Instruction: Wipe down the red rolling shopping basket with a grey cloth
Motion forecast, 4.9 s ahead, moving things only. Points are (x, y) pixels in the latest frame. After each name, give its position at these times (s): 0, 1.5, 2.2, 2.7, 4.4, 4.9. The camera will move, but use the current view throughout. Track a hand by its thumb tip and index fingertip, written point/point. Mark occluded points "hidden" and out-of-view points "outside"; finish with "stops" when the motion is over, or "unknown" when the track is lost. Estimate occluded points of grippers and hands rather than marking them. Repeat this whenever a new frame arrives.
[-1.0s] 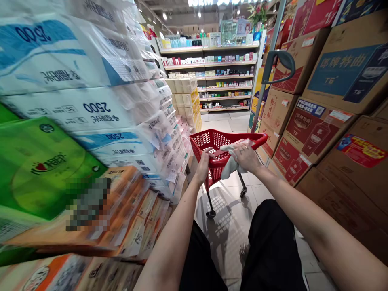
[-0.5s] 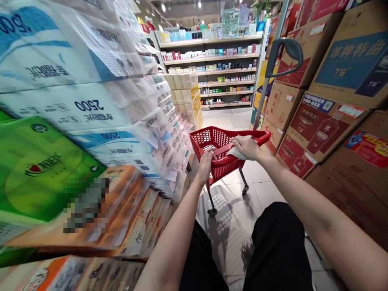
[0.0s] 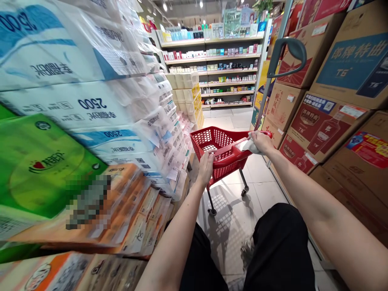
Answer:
grey cloth: (249, 146) (248, 144) (245, 146) (251, 143) (260, 142) (253, 148)
left hand: (211, 155)/(217, 152) (219, 157)/(224, 156) (221, 158)/(223, 155) (222, 153)/(226, 160) (227, 156)/(232, 162) (224, 156)/(229, 163)
right hand: (252, 133)/(252, 136) (246, 132)/(246, 138) (247, 132)/(246, 137) (252, 132)/(251, 136) (265, 132)/(263, 138) unknown

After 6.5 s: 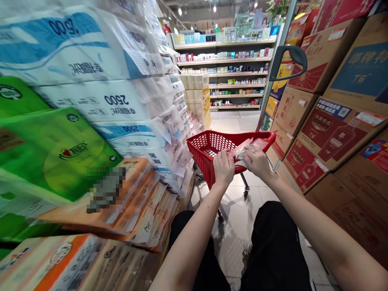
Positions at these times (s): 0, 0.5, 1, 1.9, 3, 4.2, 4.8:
red rolling shopping basket: (224, 154) (220, 156) (219, 159) (223, 164) (228, 157) (231, 165) (232, 164)
grey cloth: (242, 158) (238, 162) (237, 164) (242, 168) (256, 160) (260, 163) (262, 163)
left hand: (231, 155)/(231, 152) (218, 159)/(220, 162) (220, 162)/(221, 165) (229, 165)/(228, 169) (236, 162)/(236, 162) (249, 165)/(250, 167) (248, 167)/(247, 170)
right hand: (246, 155)/(241, 157) (241, 155)/(242, 161) (239, 156)/(243, 163) (241, 162)/(246, 168) (261, 158)/(260, 156) (261, 162)/(263, 157) (261, 155)/(264, 158)

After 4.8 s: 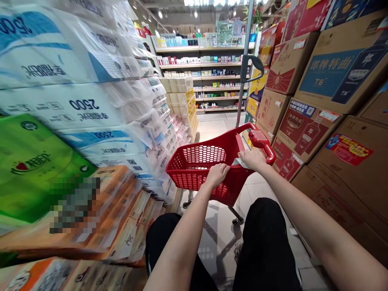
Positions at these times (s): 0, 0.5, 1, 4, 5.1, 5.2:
grey cloth: (242, 162) (243, 156) (241, 151) hidden (265, 149) (261, 155)
right hand: (241, 154)/(245, 157) (242, 155)/(243, 151) (241, 156)/(243, 146) unknown

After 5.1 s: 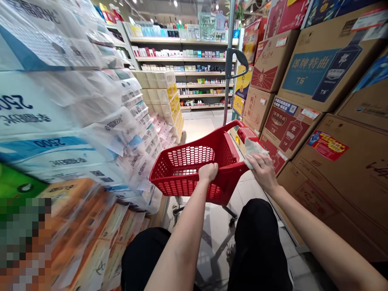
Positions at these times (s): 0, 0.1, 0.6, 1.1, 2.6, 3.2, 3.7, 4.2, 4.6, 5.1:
grey cloth: (253, 151) (249, 157) (241, 161) (237, 156) (224, 165) (240, 162) (246, 163) (234, 179) (226, 173) (229, 174)
left hand: (215, 165)/(214, 171) (215, 164)/(214, 171) (211, 163)/(212, 171) (203, 168)/(203, 174) (207, 168)/(211, 170) (213, 169)/(213, 173) (215, 169)/(214, 171) (214, 168)/(214, 171) (211, 167)/(215, 168) (196, 171)/(199, 176)
right hand: (252, 165)/(246, 157) (244, 167)/(237, 159) (244, 165)/(241, 155) (239, 162)/(235, 155) (228, 166)/(226, 164) (238, 170)/(239, 167) (238, 166)/(249, 161) (233, 176)/(236, 176) (220, 175)/(220, 173) (228, 173)/(231, 170)

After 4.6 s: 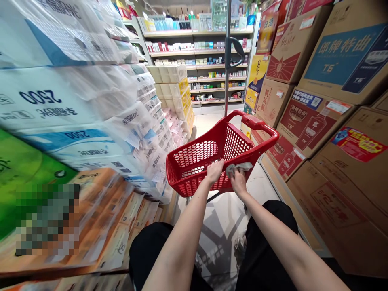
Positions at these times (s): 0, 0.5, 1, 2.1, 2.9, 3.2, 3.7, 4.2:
grey cloth: (237, 169) (240, 170) (225, 173) (240, 163) (237, 159) (269, 138) (232, 161) (232, 159)
left hand: (222, 162)/(226, 163) (207, 166)/(210, 171) (207, 170)/(209, 173) (206, 171)/(209, 175) (207, 173)/(209, 175) (209, 171)/(210, 174) (210, 171)/(211, 175) (213, 171)/(212, 174)
right hand: (231, 171)/(231, 169) (239, 169)/(243, 166) (224, 172)/(226, 171) (242, 161)/(242, 159) (239, 160)/(237, 157) (267, 141)/(268, 137) (234, 162)/(234, 160) (235, 158)/(235, 157)

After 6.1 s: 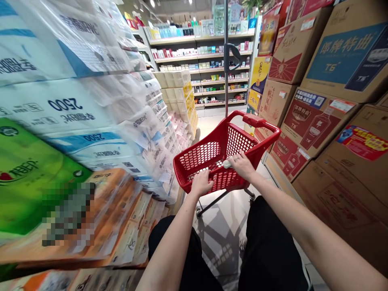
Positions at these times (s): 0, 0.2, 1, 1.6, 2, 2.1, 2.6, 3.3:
grey cloth: (228, 163) (246, 152) (246, 152) (230, 162) (261, 147) (257, 153) (251, 153) (243, 158)
right hand: (234, 162)/(231, 159) (253, 152)/(249, 148) (252, 151)/(249, 147) (236, 161)/(232, 158) (260, 152)/(260, 149) (254, 156)/(255, 153) (249, 158)/(249, 151) (244, 164)/(242, 158)

